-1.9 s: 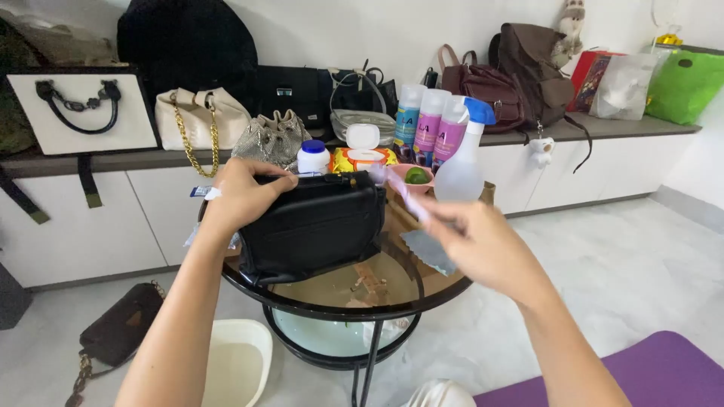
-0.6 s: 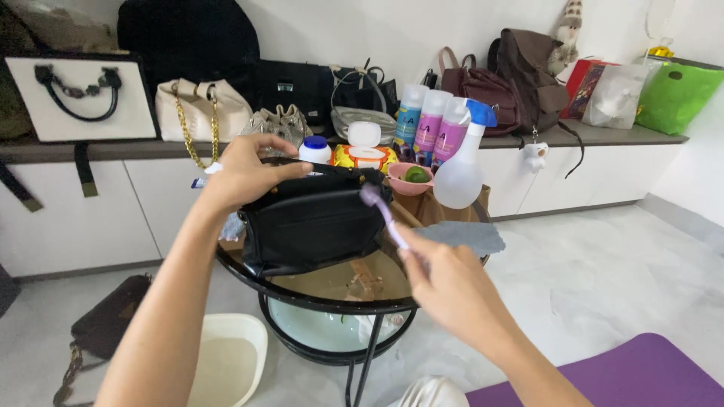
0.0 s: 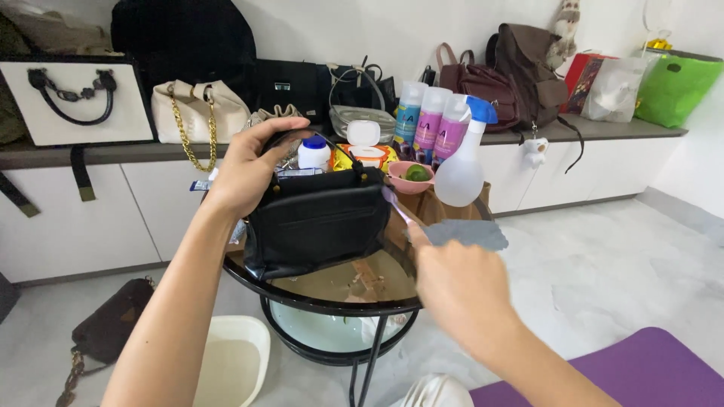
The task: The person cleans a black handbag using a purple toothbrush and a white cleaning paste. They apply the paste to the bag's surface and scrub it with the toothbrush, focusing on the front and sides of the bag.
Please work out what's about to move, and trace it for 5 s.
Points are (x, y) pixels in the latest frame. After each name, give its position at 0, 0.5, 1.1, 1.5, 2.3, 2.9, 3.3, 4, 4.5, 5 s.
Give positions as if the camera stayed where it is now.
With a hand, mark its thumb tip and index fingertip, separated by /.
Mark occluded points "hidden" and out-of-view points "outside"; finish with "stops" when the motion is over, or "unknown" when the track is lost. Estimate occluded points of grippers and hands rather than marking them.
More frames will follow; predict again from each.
black leather handbag with top handle: (317, 224) (321, 223) (324, 224) (327, 209) (324, 208) (324, 208) (324, 208) (319, 202) stops
purple toothbrush: (412, 223) (390, 226) (378, 235) (347, 212) (273, 265) (275, 260) (275, 262) (386, 211) (335, 207) (328, 203)
left hand: (293, 146)/(306, 123) (293, 144)/(308, 124) (288, 207)/(259, 155) (314, 211)/(267, 170) (250, 210)/(191, 151) (250, 202)/(195, 145) (253, 199)/(201, 145) (285, 186)/(241, 151) (303, 207)/(255, 159) (291, 208)/(252, 169)
right hand: (435, 264)/(424, 220) (400, 252)/(386, 229) (387, 262)/(375, 230) (358, 236)/(341, 210) (298, 291)/(276, 257) (303, 285)/(280, 252) (306, 286)/(281, 254) (391, 229)/(386, 204) (346, 225)/(333, 200) (342, 225)/(323, 196)

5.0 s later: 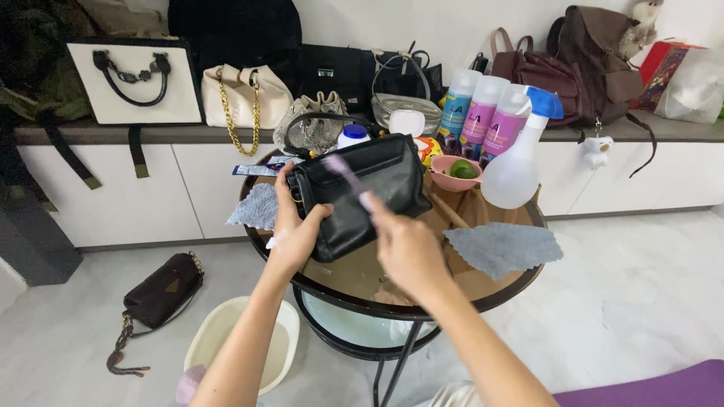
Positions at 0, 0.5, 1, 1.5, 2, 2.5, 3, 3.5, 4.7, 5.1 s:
black leather handbag with top handle: (359, 196) (354, 197) (357, 202) (362, 208) (363, 206) (364, 207) (358, 203) (363, 208) stops
purple toothbrush: (366, 200) (408, 193) (410, 192) (359, 196) (352, 210) (379, 207) (427, 190) (435, 180) (420, 206) (417, 227)
left hand: (329, 203)/(291, 160) (326, 203)/(291, 162) (325, 206)/(292, 164) (326, 209)/(296, 162) (325, 211)/(294, 166) (322, 210)/(293, 164) (320, 209)/(295, 168) (324, 213)/(300, 168) stops
right hand: (380, 224)/(362, 193) (417, 215)/(402, 189) (423, 220)/(406, 187) (380, 226)/(355, 190) (380, 234)/(348, 205) (399, 237)/(374, 201) (436, 223)/(423, 187) (447, 210)/(433, 178) (435, 238)/(414, 197) (438, 258)/(414, 221)

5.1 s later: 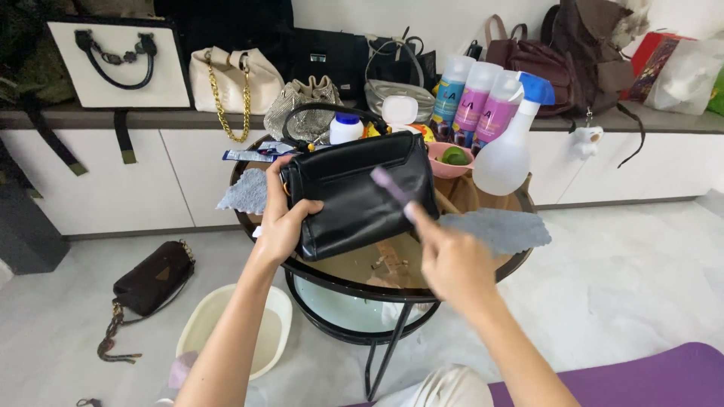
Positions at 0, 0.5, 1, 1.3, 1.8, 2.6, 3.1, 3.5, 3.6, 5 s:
purple toothbrush: (409, 210) (406, 212) (416, 209) (417, 210) (430, 191) (419, 177) (412, 183) (411, 188) (410, 187) (436, 201)
right hand: (429, 241)/(407, 205) (429, 238)/(406, 208) (429, 240)/(412, 205) (430, 239)/(414, 207) (453, 199)/(431, 186) (437, 179)/(422, 172) (429, 183)/(413, 176) (432, 189)/(421, 180) (427, 191)/(414, 180) (456, 223)/(437, 201)

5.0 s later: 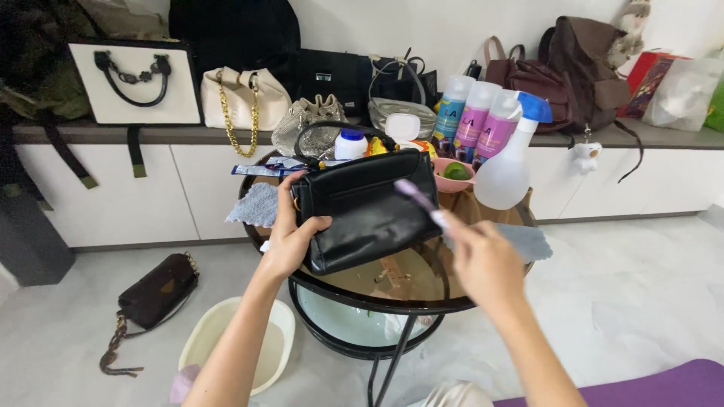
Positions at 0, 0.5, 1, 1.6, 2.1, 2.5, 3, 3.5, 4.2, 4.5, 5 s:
black leather handbag with top handle: (366, 210) (375, 222) (375, 222) (375, 222) (375, 222) (375, 222) (375, 222) (371, 226) (373, 228) (375, 226) (379, 223)
purple toothbrush: (438, 217) (435, 214) (330, 224) (335, 232) (328, 250) (326, 258) (358, 266) (446, 209) (433, 185) (392, 191) (428, 150)
left hand: (326, 214)/(303, 170) (301, 200)/(279, 155) (275, 201)/(268, 161) (286, 199)/(278, 162) (286, 185)/(277, 152) (283, 182)/(276, 149) (285, 179)/(288, 146) (337, 163)/(338, 149) (363, 191)/(336, 144) (363, 200)/(328, 165) (361, 207)/(311, 172)
right hand: (458, 238)/(439, 217) (451, 238)/(440, 209) (359, 239)/(332, 220) (358, 247)/(336, 227) (355, 277)/(330, 243) (354, 288)/(329, 252) (381, 280)/(353, 261) (458, 220)/(437, 194) (450, 206)/(435, 182) (420, 212)/(394, 194) (467, 168)/(441, 145)

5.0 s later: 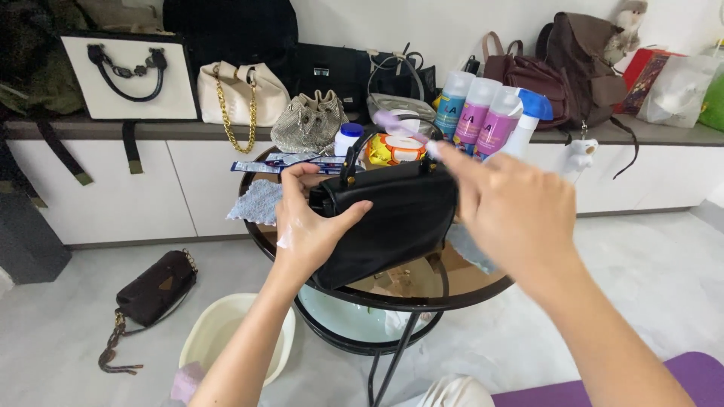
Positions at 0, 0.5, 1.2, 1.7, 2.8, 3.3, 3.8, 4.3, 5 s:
purple toothbrush: (432, 148) (425, 185) (350, 243) (374, 236) (434, 172) (397, 195) (416, 191) (385, 205) (412, 187)
left hand: (364, 205)/(313, 169) (356, 192)/(322, 144) (295, 160)/(222, 116) (294, 164)/(223, 121) (368, 181)/(342, 168) (375, 194)/(340, 181) stops
right hand: (471, 167)/(446, 144) (451, 213)/(433, 182) (363, 269)/(354, 238) (383, 255)/(383, 223) (441, 189)/(435, 160) (430, 219)/(404, 199) (449, 212)/(431, 193) (427, 229)/(402, 199) (443, 208)/(422, 189)

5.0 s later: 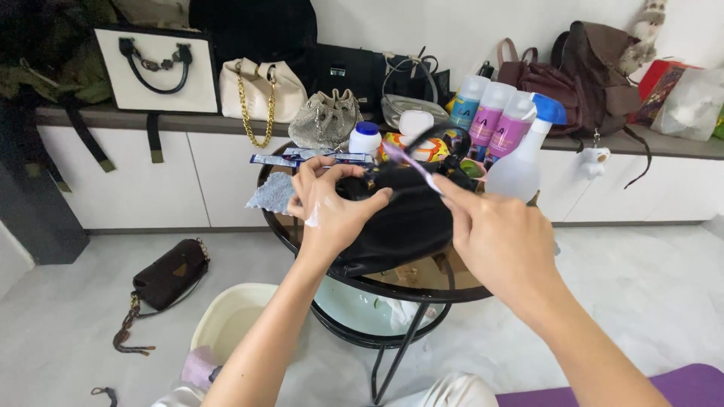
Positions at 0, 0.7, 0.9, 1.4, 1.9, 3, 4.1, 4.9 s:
purple toothbrush: (431, 181) (409, 195) (415, 203) (428, 182) (407, 191) (419, 184) (412, 191) (419, 206)
right hand: (460, 202)/(440, 184) (437, 214)/(416, 198) (448, 217)/(426, 202) (454, 201)/(431, 181) (443, 212)/(417, 191) (446, 205)/(424, 183) (441, 209)/(420, 197) (445, 220)/(426, 203)

